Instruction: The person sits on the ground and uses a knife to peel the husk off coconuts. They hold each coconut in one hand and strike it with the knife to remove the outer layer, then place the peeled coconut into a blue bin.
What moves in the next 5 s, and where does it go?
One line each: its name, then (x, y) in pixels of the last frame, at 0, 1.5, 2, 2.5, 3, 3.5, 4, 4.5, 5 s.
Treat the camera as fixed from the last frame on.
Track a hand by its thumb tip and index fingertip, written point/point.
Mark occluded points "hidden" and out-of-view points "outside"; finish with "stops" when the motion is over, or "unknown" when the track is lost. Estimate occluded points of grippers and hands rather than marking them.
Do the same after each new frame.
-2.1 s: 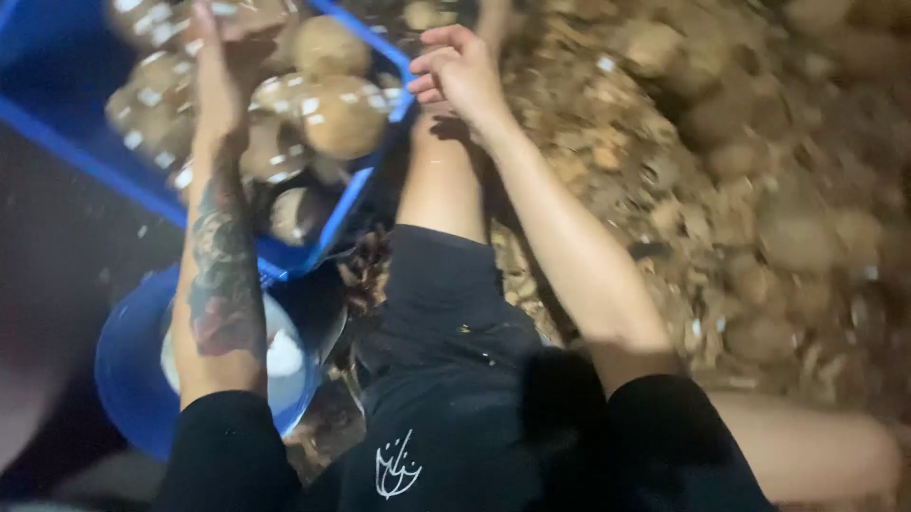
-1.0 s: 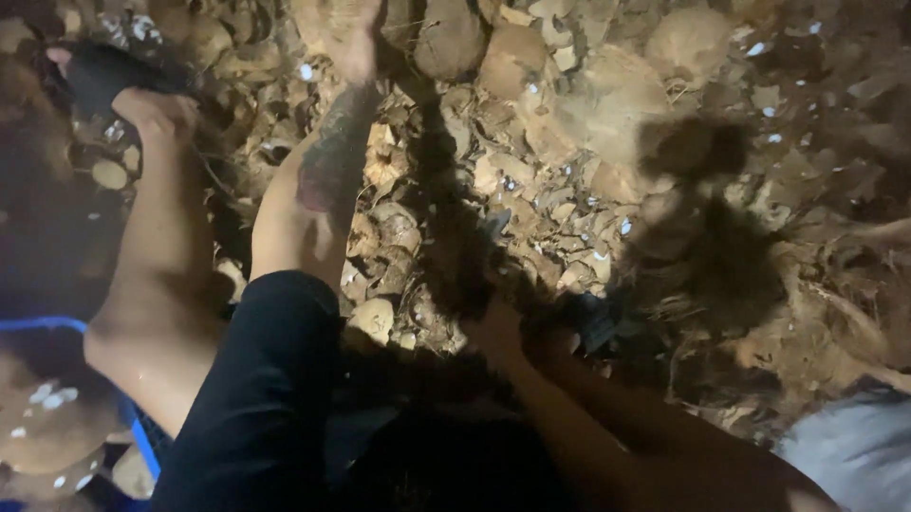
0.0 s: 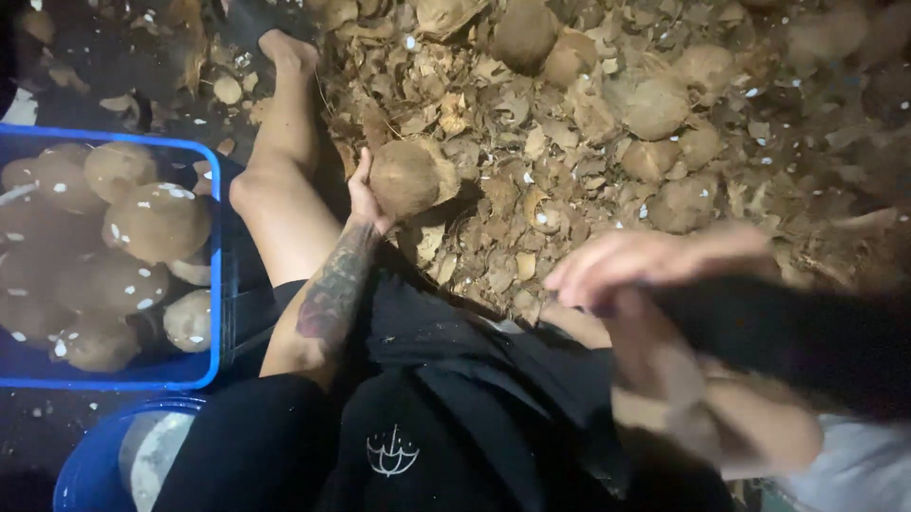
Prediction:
brown coconut: (404, 178) (408, 170) (429, 202) (436, 213) (507, 206) (551, 232) (468, 212) (430, 187) (409, 197)
curved dark knife: (754, 330) (513, 217) (526, 204) (527, 211) (527, 211) (527, 211) (527, 211) (527, 211) (530, 221)
strip of fibrous coconut husk: hidden hidden hidden hidden (528, 179) (658, 173) hidden hidden hidden
left hand: (363, 148)/(400, 148) (371, 163)/(391, 157) (399, 159)/(431, 171) (428, 164)/(462, 187) (507, 175)/(545, 178) (548, 208)/(580, 199) (500, 192)/(521, 208) (409, 158)/(426, 164) (377, 165)/(411, 171)
right hand: (575, 307)/(585, 301) (484, 281)/(482, 295) (489, 229)/(503, 219) (407, 203)/(417, 224) (599, 110)/(563, 166) (791, 147)/(751, 171) (907, 313)/outside (560, 257)/(560, 249) (522, 237)/(521, 236)

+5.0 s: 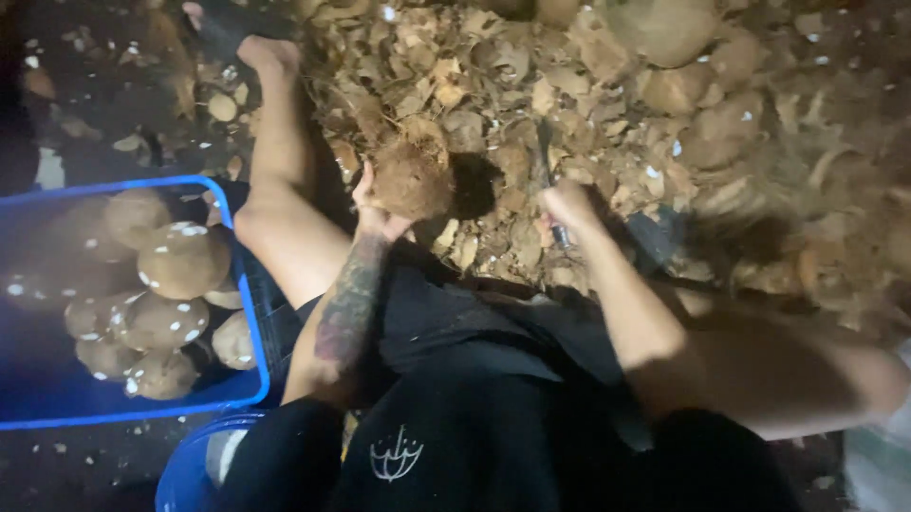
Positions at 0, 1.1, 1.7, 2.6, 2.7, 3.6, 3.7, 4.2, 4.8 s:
brown coconut: (413, 179) (434, 171) (424, 171) (435, 166) (429, 166) (421, 179) (418, 169) (421, 172) (429, 176)
curved dark knife: (547, 178) (481, 219) (501, 235) (492, 212) (514, 244) (647, 213) (660, 314) (686, 251) (712, 322)
left hand: (373, 152)/(410, 150) (419, 159)/(414, 130) (397, 154)/(412, 149) (410, 151)/(415, 130) (400, 145)/(416, 130) (376, 142)/(412, 137) (379, 144)/(413, 136) (396, 154)/(418, 149) (405, 152)/(426, 148)
right hand: (540, 197)/(540, 196) (484, 274)/(501, 254) (499, 274)/(507, 288) (489, 257)/(493, 233) (501, 264)/(511, 247) (518, 264)/(525, 271) (510, 270)/(515, 273) (526, 275)/(532, 278) (526, 272)/(527, 277)

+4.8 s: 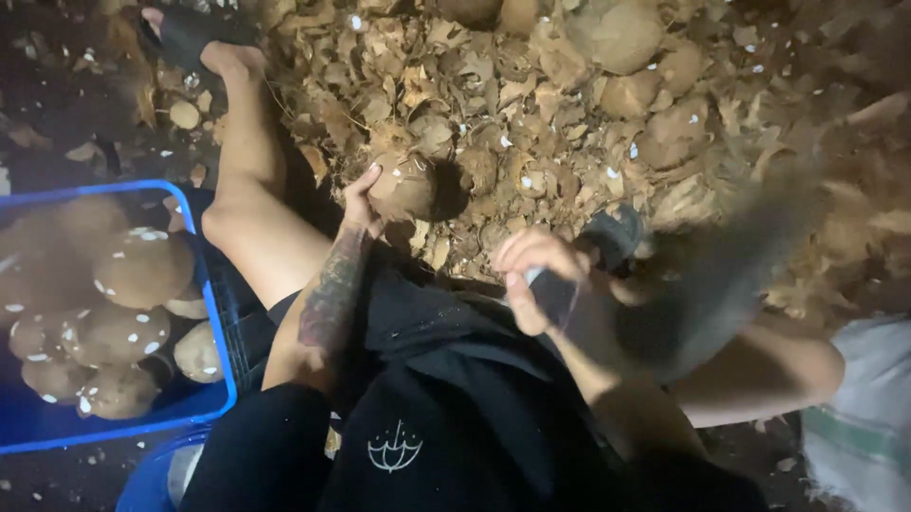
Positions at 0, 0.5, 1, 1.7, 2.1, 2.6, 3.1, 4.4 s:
brown coconut: (401, 186) (396, 190) (391, 176) (392, 180) (389, 177) (387, 171) (397, 183) (399, 167)
curved dark knife: (669, 306) (588, 198) (530, 183) (600, 309) (499, 208) (479, 199) (479, 211) (491, 200)
left hand: (377, 162)/(397, 160) (356, 149)/(395, 150) (343, 138)/(383, 133) (357, 153)/(389, 149) (351, 145)/(384, 140) (355, 145)/(382, 144) (366, 151)/(394, 149) (364, 144)/(397, 130)
right hand: (496, 269)/(497, 273) (496, 262)/(499, 274) (498, 249)/(499, 255) (475, 266)/(480, 261) (478, 260)/(481, 264) (477, 259)/(484, 265) (476, 280)/(484, 297) (470, 301)/(475, 305)

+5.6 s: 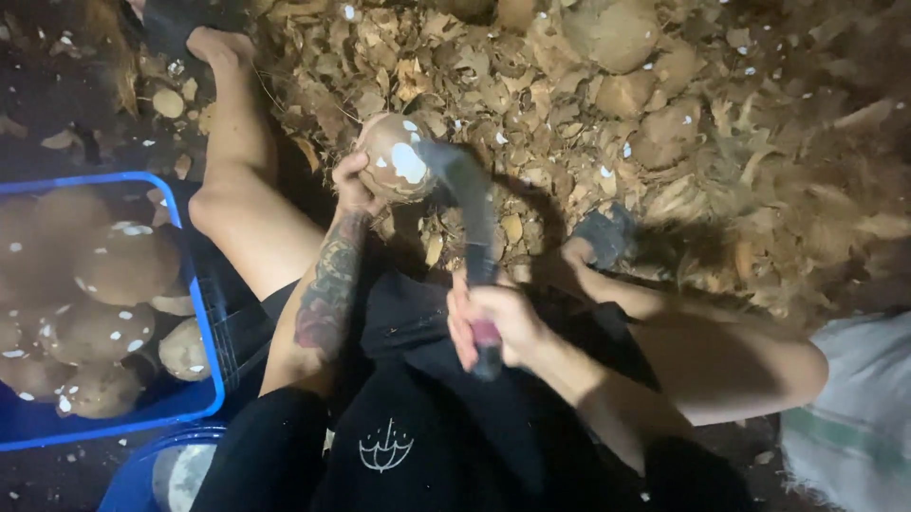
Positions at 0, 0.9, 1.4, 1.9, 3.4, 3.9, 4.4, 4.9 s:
brown coconut: (397, 158) (380, 164) (383, 167) (377, 159) (373, 169) (387, 176) (390, 175) (381, 153)
curved dark knife: (475, 235) (445, 206) (557, 290) (605, 331) (469, 210) (462, 236) (447, 226) (466, 193)
left hand: (362, 139)/(382, 113) (342, 129)/(382, 132) (346, 137)/(383, 142) (340, 135)/(378, 136) (329, 144)/(372, 140) (353, 152)/(384, 149) (356, 146)/(382, 148) (341, 141)/(383, 133)
right hand: (461, 312)/(465, 321) (448, 245)/(448, 248) (473, 268)/(480, 273) (475, 271)/(482, 275) (471, 268)/(473, 273) (457, 280)/(465, 292) (447, 272)/(459, 293) (442, 265)/(442, 258)

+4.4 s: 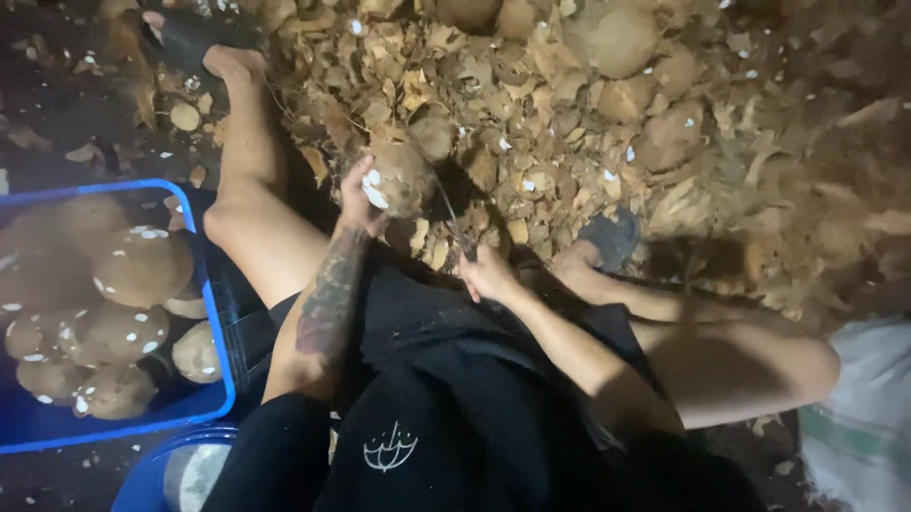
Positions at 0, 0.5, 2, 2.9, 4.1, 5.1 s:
brown coconut: (399, 178) (390, 156) (395, 173) (397, 178) (409, 176) (395, 170)
curved dark knife: (455, 225) (472, 189) (605, 328) (472, 214) (489, 206) (602, 335)
left hand: (366, 150)/(391, 152) (351, 145)/(392, 137) (363, 147)/(393, 147) (357, 140)/(404, 136) (380, 163)/(411, 159) (359, 141)/(390, 142)
right hand: (457, 270)/(468, 291) (451, 261)/(450, 254) (474, 259)/(476, 253) (472, 269)/(479, 288) (476, 264)/(479, 266) (475, 266)/(479, 258)

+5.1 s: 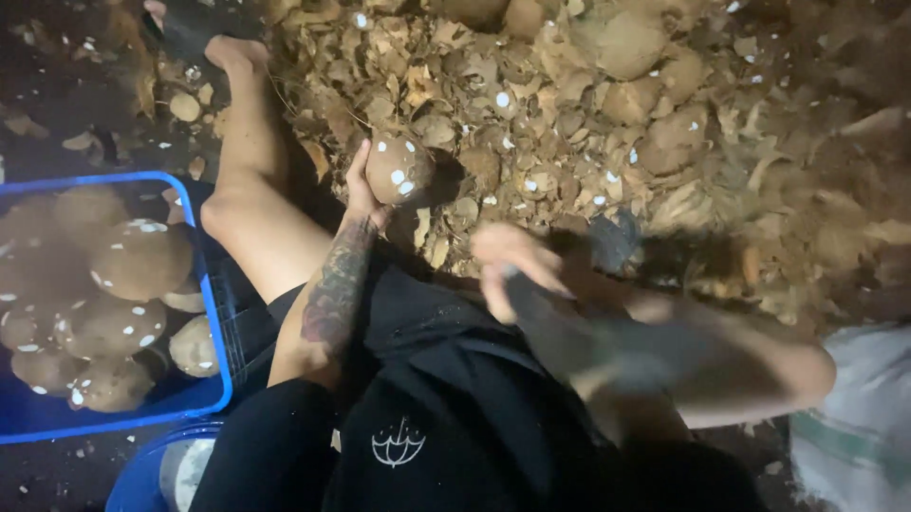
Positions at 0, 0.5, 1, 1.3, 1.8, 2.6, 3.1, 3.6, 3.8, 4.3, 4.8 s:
brown coconut: (399, 169) (394, 169) (382, 169) (385, 170) (390, 181) (401, 183) (403, 185) (416, 201) (418, 196) (426, 204) (383, 179)
curved dark knife: (605, 341) (621, 270) (576, 149) (444, 228) (443, 223) (487, 201) (463, 208) (471, 224) (449, 242) (515, 165) (499, 156)
left hand: (364, 139)/(395, 141) (363, 141)/(390, 141) (338, 141)/(378, 136) (359, 155)/(380, 143) (366, 143)/(391, 145) (358, 142)/(398, 146) (370, 145)/(401, 146) (423, 155)/(411, 158) (423, 153)/(419, 157) (413, 168)/(432, 177) (351, 143)/(377, 143)
right hand: (479, 269)/(483, 261) (482, 258)/(489, 255) (502, 246)/(504, 255) (453, 268)/(461, 281) (473, 271)/(478, 263) (491, 261)/(498, 263) (464, 264)/(467, 264) (482, 272)/(489, 275) (478, 279)/(474, 260) (522, 216)/(529, 203) (394, 145)/(394, 140)

